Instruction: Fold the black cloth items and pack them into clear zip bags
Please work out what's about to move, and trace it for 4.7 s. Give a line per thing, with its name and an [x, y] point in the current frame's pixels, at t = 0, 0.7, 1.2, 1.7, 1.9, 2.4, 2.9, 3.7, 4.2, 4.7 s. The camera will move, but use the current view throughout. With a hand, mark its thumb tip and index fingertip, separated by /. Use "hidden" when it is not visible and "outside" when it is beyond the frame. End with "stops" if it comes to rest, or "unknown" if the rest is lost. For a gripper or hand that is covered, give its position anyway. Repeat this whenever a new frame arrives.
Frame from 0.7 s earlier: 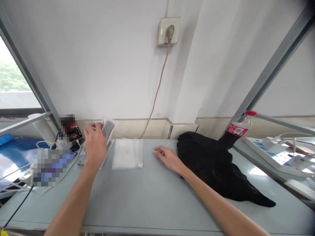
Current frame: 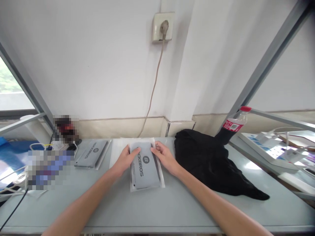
ROCKBROS zip bag: [145, 167] [143, 169] [137, 163] [146, 166] [146, 156] [125, 152] [129, 152] hidden hidden hidden
black cloth item: hidden hidden hidden hidden hidden [160, 141] [153, 148] [152, 162] [157, 165] [159, 168]
left hand: [141, 148]/[139, 149] [132, 142]/[132, 150] [128, 139]/[128, 145] [131, 141]/[129, 141] [138, 146]/[137, 152] [114, 147]/[112, 141] [128, 151]/[123, 145] [134, 154]/[140, 150] [130, 156]/[140, 151] [151, 179]/[145, 180]
right hand: [151, 146]/[151, 148] [147, 152]/[156, 159] [148, 154]/[147, 155] [146, 158]/[143, 155] [149, 151]/[146, 149] [165, 139]/[165, 132] [151, 154]/[153, 143] [150, 158]/[147, 153] [163, 151]/[173, 164] [170, 138]/[164, 135]

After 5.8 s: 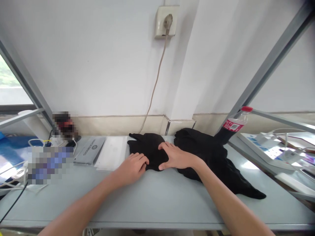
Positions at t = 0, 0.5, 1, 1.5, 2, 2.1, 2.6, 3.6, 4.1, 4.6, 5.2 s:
black cloth item: [149, 151] [147, 149] [147, 150] [149, 146] [152, 158] [157, 169] [156, 164] [152, 157] [154, 150] [202, 158] [204, 159]
left hand: [145, 165]/[148, 166] [145, 167]/[147, 166] [138, 162]/[146, 158] [129, 151]/[137, 147] [138, 164]/[144, 171] [143, 164]/[144, 173] [140, 158]/[138, 147] [128, 150]/[131, 143] [126, 148]/[129, 142] stops
right hand: [157, 166]/[159, 153] [154, 161]/[157, 163] [158, 151]/[154, 152] [171, 140]/[165, 137] [169, 154]/[168, 159] [166, 152]/[168, 158] [164, 142]/[164, 142] [158, 155]/[155, 135] [156, 145]/[152, 122] [210, 159]/[208, 143] [222, 157]/[217, 146]

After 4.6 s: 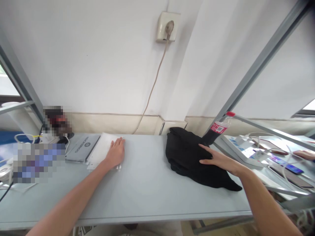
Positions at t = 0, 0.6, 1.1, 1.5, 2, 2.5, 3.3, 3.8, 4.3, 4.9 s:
stack of clear zip bags: [103, 149] [103, 149] [113, 152] [116, 153] [121, 155] [129, 153] [141, 139] [140, 139] [141, 136] [142, 136]
left hand: [122, 147]/[125, 141] [121, 147]/[124, 141] [112, 141]/[108, 140] [115, 145]/[110, 144] [119, 145]/[113, 140] [122, 142]/[118, 138] [129, 142]/[127, 134] [128, 146]/[128, 140] [129, 143]/[129, 142] [126, 141]/[126, 140]
right hand: [200, 157]/[198, 143] [210, 155]/[205, 145] [151, 148]/[149, 144] [137, 152]/[134, 149] [136, 156]/[133, 148] [139, 151]/[137, 146] [146, 143]/[145, 137] [145, 145]/[145, 139] [146, 144]/[145, 141] [147, 143]/[147, 141]

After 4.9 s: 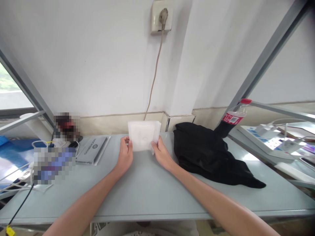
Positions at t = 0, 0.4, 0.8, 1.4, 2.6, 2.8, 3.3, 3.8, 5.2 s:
ROCKBROS zip bag: [93, 149] [93, 149] [93, 149] [93, 149] [93, 149] [95, 151] [96, 144] [132, 149] [138, 163]
stack of clear zip bags: [144, 135] [144, 136] [144, 136] [144, 136] [121, 147] stops
right hand: [152, 142]/[151, 140] [152, 142]/[151, 139] [152, 141]/[151, 139] [152, 142]/[153, 141] [150, 142]/[153, 137] [150, 143]/[151, 138] [148, 144]/[149, 140] [152, 138]/[148, 145] [145, 149]/[146, 150]

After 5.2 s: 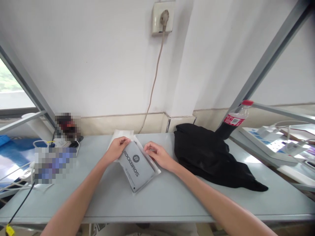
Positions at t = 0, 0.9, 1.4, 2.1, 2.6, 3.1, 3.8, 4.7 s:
ROCKBROS zip bag: [138, 164] [139, 163] [144, 162] [153, 143] [144, 151] [113, 144] [112, 144] hidden
stack of clear zip bags: [121, 136] [121, 136] [121, 136] [119, 145] [107, 148] stops
black cloth item: hidden hidden hidden hidden hidden hidden [141, 146] [148, 166]
left hand: [132, 139]/[131, 145] [132, 138]/[132, 141] [128, 139]/[132, 141] [133, 152]/[135, 148] [136, 142]/[137, 144] [108, 137]/[103, 132] [117, 144]/[114, 139] [135, 153]/[135, 152]
right hand: [145, 150]/[146, 151] [144, 152]/[144, 153] [143, 154]/[143, 152] [156, 138]/[157, 135] [149, 144]/[147, 142] unknown

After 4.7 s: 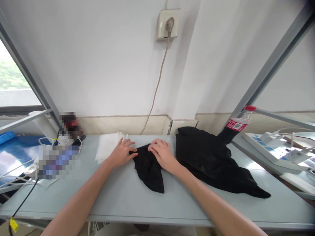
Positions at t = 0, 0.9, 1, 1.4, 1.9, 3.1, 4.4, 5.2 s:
black cloth item: [149, 167] [149, 157] [148, 157] [148, 158] [145, 169] [144, 168] [145, 158] [150, 163]
left hand: [136, 154]/[137, 152] [141, 155]/[141, 157] [139, 153]/[142, 156] [133, 157]/[138, 156] [136, 154]/[140, 150] [129, 143]/[126, 142] [143, 158]/[146, 150] [145, 157]/[146, 150]
right hand: [152, 149]/[148, 151] [167, 143]/[166, 130] [163, 146]/[156, 134] [155, 152]/[152, 152] [153, 148]/[149, 145] [153, 151]/[152, 152] [149, 157]/[147, 146] [160, 143]/[159, 142]

